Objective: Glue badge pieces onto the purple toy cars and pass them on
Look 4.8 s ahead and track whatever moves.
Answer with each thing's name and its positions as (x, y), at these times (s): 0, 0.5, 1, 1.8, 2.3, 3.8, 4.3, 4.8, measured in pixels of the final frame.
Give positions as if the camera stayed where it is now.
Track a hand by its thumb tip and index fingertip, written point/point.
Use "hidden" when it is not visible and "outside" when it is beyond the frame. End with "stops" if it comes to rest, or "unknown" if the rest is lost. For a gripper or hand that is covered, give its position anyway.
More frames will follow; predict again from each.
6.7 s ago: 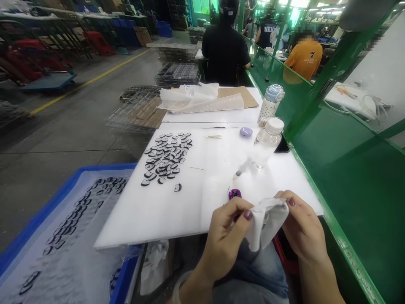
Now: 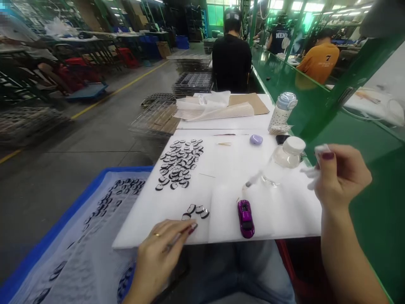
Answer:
white wiping cloth: (318, 165) (315, 148) (332, 136) (340, 179) (241, 216) (265, 224) (261, 222) (292, 205)
clear bottle with white cap: (283, 161) (288, 163) (295, 149) (276, 153) stops
black and silver badge piece: (193, 225) (203, 232) (206, 232) (218, 229) (231, 225) (245, 223) (246, 225) hidden
left hand: (189, 229)/(198, 222) (199, 233)/(207, 229) (200, 235)/(208, 231) (205, 224)/(208, 215) (229, 222)/(238, 215) (241, 221)/(247, 213) (243, 231)/(247, 212) (248, 232)/(247, 220)
right hand: (322, 154)/(317, 152) (308, 147)/(317, 140) (321, 137)/(322, 125) (347, 165)/(344, 183) (247, 220)/(238, 218) (256, 223)/(253, 219) (257, 224)/(253, 221) (282, 201)/(281, 200)

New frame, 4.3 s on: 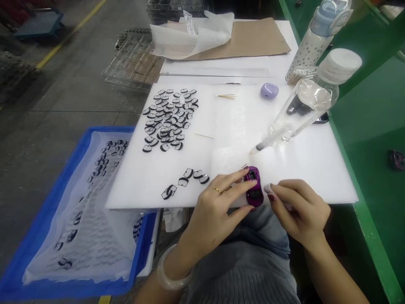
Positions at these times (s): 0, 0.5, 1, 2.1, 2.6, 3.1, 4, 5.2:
purple toy car: (254, 186) (255, 186) (274, 179) outside outside outside hidden hidden
purple toy car: (397, 159) (397, 159) (397, 159) (270, 200) (249, 199) (253, 198) (252, 197) (256, 196)
clear glue syringe: (271, 139) (271, 139) (271, 139) (271, 139) (293, 142) (336, 198) (315, 198) (324, 211)
white wiping cloth: (272, 191) (314, 174) (313, 166) stops
left hand: (250, 199)/(256, 180) (256, 201)/(257, 189) (246, 193)/(248, 187) (245, 202)/(254, 182) (244, 217)/(262, 193) (256, 210)/(260, 180) (257, 209)/(257, 180) (262, 208)/(258, 181)
right hand: (268, 194)/(265, 191) (304, 169)/(304, 167) (281, 185)/(286, 172) (270, 203)/(261, 193) (279, 151)/(271, 158) outside/(323, 216) unknown

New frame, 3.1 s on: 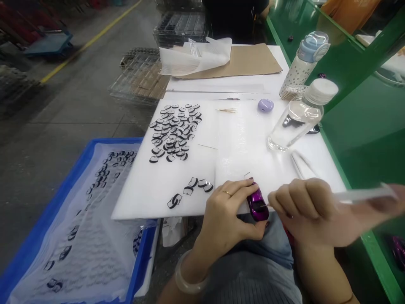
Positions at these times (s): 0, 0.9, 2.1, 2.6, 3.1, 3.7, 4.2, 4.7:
clear glue syringe: (326, 199) (309, 200) (317, 211) (317, 225) (325, 171) (279, 156) stops
thin wooden toothpick: hidden hidden hidden hidden hidden (259, 186) (271, 208) (295, 191)
left hand: (259, 215)/(261, 187) (260, 215)/(259, 187) (264, 213)/(259, 188) (266, 213)/(259, 188) (266, 214)/(259, 189) (265, 214)/(258, 193) (269, 211)/(258, 189) (270, 214)/(257, 191)
right hand: (389, 197)/(317, 215) (388, 206)/(309, 210) (328, 218)/(314, 226) (290, 218)/(317, 236) (319, 158)/(301, 187) (267, 191)/(257, 188) (278, 222)/(280, 214) (307, 206)/(305, 204)

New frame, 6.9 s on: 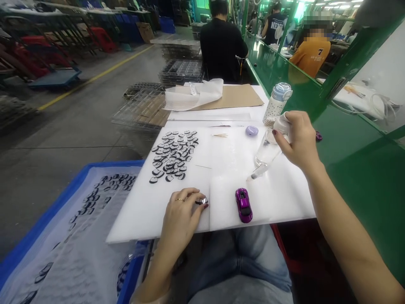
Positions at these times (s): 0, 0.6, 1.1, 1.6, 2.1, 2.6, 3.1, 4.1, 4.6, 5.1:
purple toy car: (244, 205) (244, 205) (244, 205) (244, 205) (244, 205) (243, 204) (243, 202) (251, 200) (379, 253) (379, 253)
purple toy car: (318, 136) (318, 136) (318, 136) (318, 136) (318, 136) (318, 136) (318, 136) (318, 136) (318, 136) (343, 173)
white wiping cloth: (282, 125) (313, 126) (255, 193) (232, 202) (264, 204) (261, 209) (249, 212) (298, 181) stops
clear bottle with white cap: (271, 145) (287, 144) (277, 143) stops
black and silver badge piece: (202, 201) (216, 203) (230, 204) (227, 208) (236, 209) (243, 209) hidden hidden hidden hidden
left hand: (202, 201)/(204, 199) (219, 205)/(222, 195) (227, 205)/(233, 197) (232, 205)/(235, 198) (242, 215)/(246, 207) (239, 209)/(244, 199) (240, 217)/(247, 194) (241, 218)/(240, 205) (237, 213)/(243, 212) (237, 212)/(244, 211)
right hand: (279, 130)/(282, 118) (304, 131)/(310, 122) (263, 193)/(257, 195) (241, 212)/(235, 212) (262, 204)/(258, 204) (253, 208)/(252, 209) (252, 214)/(248, 212) (258, 205)/(260, 191) (353, 199)/(358, 197) (342, 178)/(350, 180)

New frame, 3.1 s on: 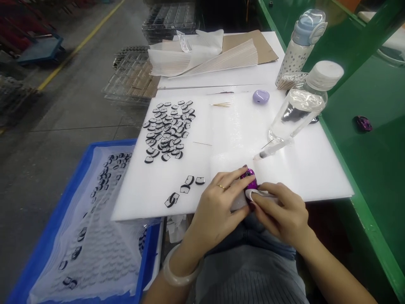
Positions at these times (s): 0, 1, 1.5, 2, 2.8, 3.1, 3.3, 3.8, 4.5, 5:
purple toy car: (249, 186) (260, 185) outside outside outside outside outside outside hidden hidden
purple toy car: (363, 123) (363, 123) (363, 123) (398, 149) (256, 191) (242, 192) (240, 191) (238, 188) (252, 193) (249, 194)
white wiping cloth: (257, 196) (320, 158) stops
left hand: (246, 200)/(255, 177) (247, 204)/(246, 190) (242, 197)/(249, 196) (243, 196)/(251, 196) (246, 197)/(261, 181) (248, 202)/(247, 182) (239, 200)/(241, 181) (233, 205)/(251, 178) (250, 207)/(255, 182) (253, 204)/(253, 179)
right hand: (260, 200)/(255, 197) (268, 188)/(271, 172) (385, 180)/(392, 178) (373, 156)/(384, 157) (322, 124)/(313, 129) (316, 109)/(309, 108) (328, 116)/(322, 106) (316, 123)/(309, 112) (379, 115)/(366, 115) (331, 138)/(331, 129)

